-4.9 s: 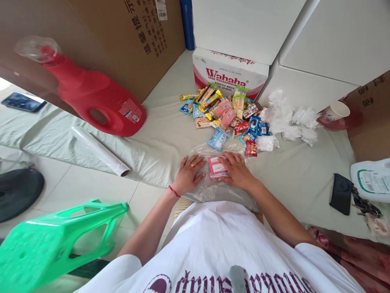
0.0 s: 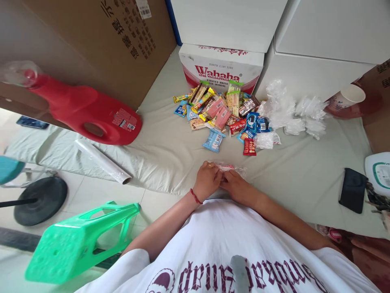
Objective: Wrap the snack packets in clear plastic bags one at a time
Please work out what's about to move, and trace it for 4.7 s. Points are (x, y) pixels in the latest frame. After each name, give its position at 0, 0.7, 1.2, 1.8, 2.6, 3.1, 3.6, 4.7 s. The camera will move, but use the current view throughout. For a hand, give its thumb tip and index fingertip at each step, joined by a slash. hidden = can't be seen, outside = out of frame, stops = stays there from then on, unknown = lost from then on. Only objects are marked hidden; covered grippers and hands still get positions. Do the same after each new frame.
bright pink snack packet: (224, 169) (223, 173) (212, 173) (228, 169) (275, 165) (349, 131) (347, 110) (344, 117)
clear plastic wrap sheet: (229, 169) (220, 170) (207, 174) (227, 170) (282, 164) (350, 130) (348, 109) (344, 117)
clear plastic wrap sheet: hidden hidden (287, 152) (287, 152) (287, 152) (287, 152) (287, 152) (238, 161)
left hand: (220, 171)/(220, 179) (224, 176)/(227, 176) (214, 175)/(208, 168) (234, 199)/(241, 201) (243, 172)/(243, 167) (192, 181)/(188, 178) (192, 183)/(191, 180) (223, 168)/(218, 168)
right hand: (222, 187)/(214, 187) (230, 171)/(230, 173) (221, 168)/(219, 171) (237, 172)/(238, 173) (273, 171)/(267, 168) (346, 129)/(352, 131) (333, 119)/(327, 116) (253, 161)/(254, 162)

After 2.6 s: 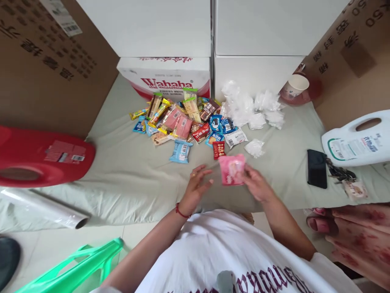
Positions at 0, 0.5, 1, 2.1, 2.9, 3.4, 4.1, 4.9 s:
bright pink snack packet: (232, 169) (303, 116) (294, 99) (293, 106) stops
clear plastic wrap sheet: (232, 169) (303, 116) (294, 99) (293, 106) stops
clear plastic wrap sheet: (255, 148) (255, 148) (255, 148) (208, 168) (211, 175) (211, 183) (194, 183) (197, 181)
left hand: (212, 180)/(213, 173) (165, 201)/(160, 200) (165, 204)/(164, 200) (191, 180)/(188, 181) (182, 172)/(185, 178) (201, 171)/(198, 172) (189, 176)/(183, 177) (172, 173)/(172, 173)
right hand: (238, 173)/(235, 169) (302, 115)/(305, 115) (286, 108)/(282, 107) (220, 166)/(223, 166) (221, 166)/(225, 169) (216, 169)/(219, 172) (205, 169)/(207, 168) (202, 172)/(210, 171)

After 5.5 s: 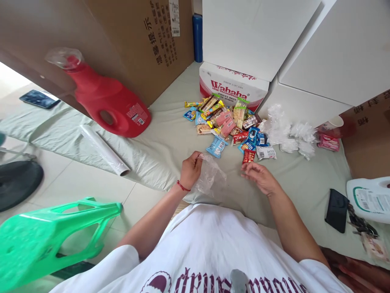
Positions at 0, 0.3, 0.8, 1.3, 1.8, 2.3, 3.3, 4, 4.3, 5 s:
clear plastic wrap sheet: (209, 174) (208, 171) (212, 177) (212, 171) (221, 180) (220, 180) (225, 180) (228, 185) (233, 190) (225, 188)
left hand: (202, 156)/(203, 160) (195, 154)/(199, 156) (192, 154)/(196, 160) (192, 154)/(196, 159) (201, 157)/(199, 166) (192, 161)/(191, 154) (202, 162)/(199, 167) (205, 173)/(209, 171) (222, 174)/(225, 166) (213, 172)/(217, 163)
right hand: (245, 171)/(248, 172) (225, 177)/(226, 168) (246, 172)/(247, 171) (230, 170)/(228, 172) (252, 175)/(255, 179) (249, 173)/(251, 176) (264, 165)/(260, 164) (246, 187)/(251, 179) (252, 194)/(260, 183) (224, 133)/(223, 131)

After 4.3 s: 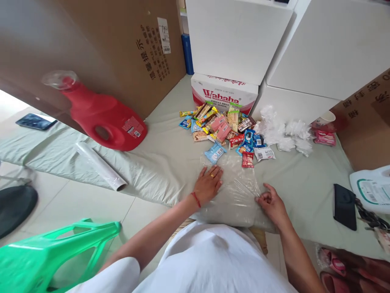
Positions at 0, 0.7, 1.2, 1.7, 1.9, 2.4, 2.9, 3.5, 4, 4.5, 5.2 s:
clear plastic wrap sheet: (235, 194) (226, 193) (226, 193) (226, 193) (226, 193) (226, 193) (223, 195) (229, 188) (225, 175) (226, 175) (227, 178)
pale pink snack packets: (221, 128) (217, 125) (216, 126) (226, 181) (224, 182) (222, 178) (226, 181) (228, 181) (228, 181) (228, 181) (223, 181)
left hand: (222, 179)/(225, 170) (212, 177)/(216, 168) (213, 177)/(217, 168) (211, 178)/(217, 169) (211, 178)/(217, 169) (211, 177)/(217, 169) (204, 177)/(210, 168) (198, 192)/(203, 193) (201, 170)/(200, 165) (211, 171)/(197, 152) (197, 178)/(201, 178)
right hand: (255, 197)/(262, 185) (221, 137)/(220, 136) (216, 127)/(214, 125) (224, 178)/(220, 176) (225, 190)/(218, 177) (223, 185)/(217, 173) (229, 196)/(226, 176) (252, 204)/(249, 207) (247, 162)/(244, 161) (225, 158)/(223, 155) (225, 192)/(216, 189)

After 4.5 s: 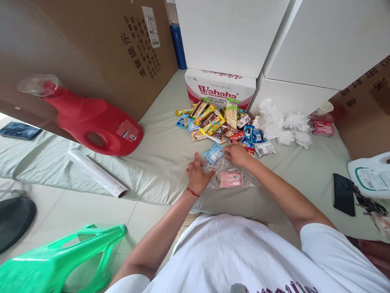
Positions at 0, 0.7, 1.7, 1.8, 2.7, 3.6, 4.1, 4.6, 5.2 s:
clear plastic wrap sheet: (229, 173) (230, 177) (240, 179) (241, 179) (236, 178) (329, 139) (328, 134) stops
pale pink snack packets: (230, 179) (226, 179) (232, 180) (233, 179) (236, 178) (329, 139) (328, 134) stops
clear plastic wrap sheet: hidden hidden hidden hidden hidden (300, 138) (299, 132) (272, 129) (235, 175)
left hand: (213, 170)/(196, 152) (199, 179)/(203, 178) (229, 178)/(228, 172) (229, 176)/(223, 165) (244, 214)/(252, 205) (194, 186)/(195, 185) (194, 187)/(195, 185) (197, 184)/(198, 184) (231, 169)/(226, 173)
right hand: (225, 155)/(224, 153) (228, 190)/(219, 188) (260, 179)/(259, 178) (262, 175)/(267, 170) (245, 185)/(241, 183) (328, 130)/(332, 132) (302, 126)/(300, 126) (275, 122)/(270, 125) (252, 166)/(252, 168)

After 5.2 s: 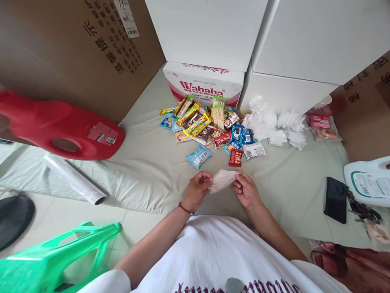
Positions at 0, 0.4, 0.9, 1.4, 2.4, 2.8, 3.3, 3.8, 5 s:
clear plastic wrap sheet: (222, 180) (223, 187) (221, 183) (213, 177) (213, 189) (210, 182) (217, 193) (205, 194) (215, 194)
left hand: (213, 177)/(209, 179) (216, 181)/(212, 184) (209, 179)/(204, 182) (210, 180)/(206, 180) (182, 177)/(172, 175) (217, 193)/(212, 198) (207, 197)/(204, 199) (175, 213)/(161, 194) (194, 188)/(197, 177)
right hand: (236, 174)/(238, 175) (235, 174)/(239, 179) (230, 174)/(232, 172) (217, 184)/(214, 185) (240, 202)/(241, 205) (213, 217)/(208, 220) (222, 184)/(223, 178) (224, 186)/(225, 186) (212, 158)/(200, 157)

